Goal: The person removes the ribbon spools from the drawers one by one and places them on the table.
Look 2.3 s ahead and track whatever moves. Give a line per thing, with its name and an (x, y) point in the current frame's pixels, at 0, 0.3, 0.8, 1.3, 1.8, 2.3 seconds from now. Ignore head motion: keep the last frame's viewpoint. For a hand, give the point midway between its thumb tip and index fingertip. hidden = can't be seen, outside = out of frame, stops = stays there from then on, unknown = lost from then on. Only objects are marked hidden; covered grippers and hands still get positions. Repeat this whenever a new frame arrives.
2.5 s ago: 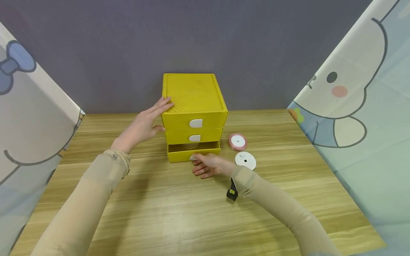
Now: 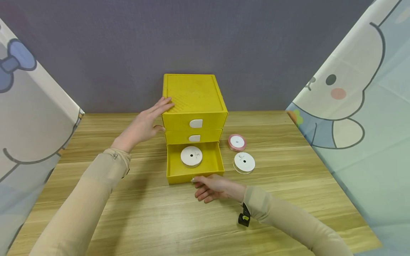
right hand: (192, 187) (192, 190) (193, 193) (193, 195) (197, 197) unknown

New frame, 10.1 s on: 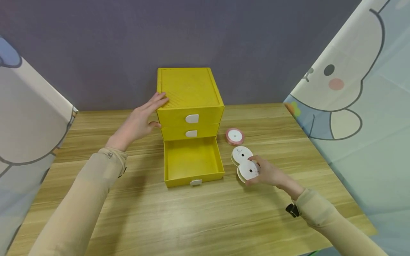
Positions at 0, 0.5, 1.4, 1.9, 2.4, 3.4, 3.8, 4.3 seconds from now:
white ribbon spool: (249, 171) (250, 175) (250, 178) stops
right hand: (248, 174) (250, 178) (249, 183) (249, 185) (249, 185) (241, 176) (229, 181) unknown

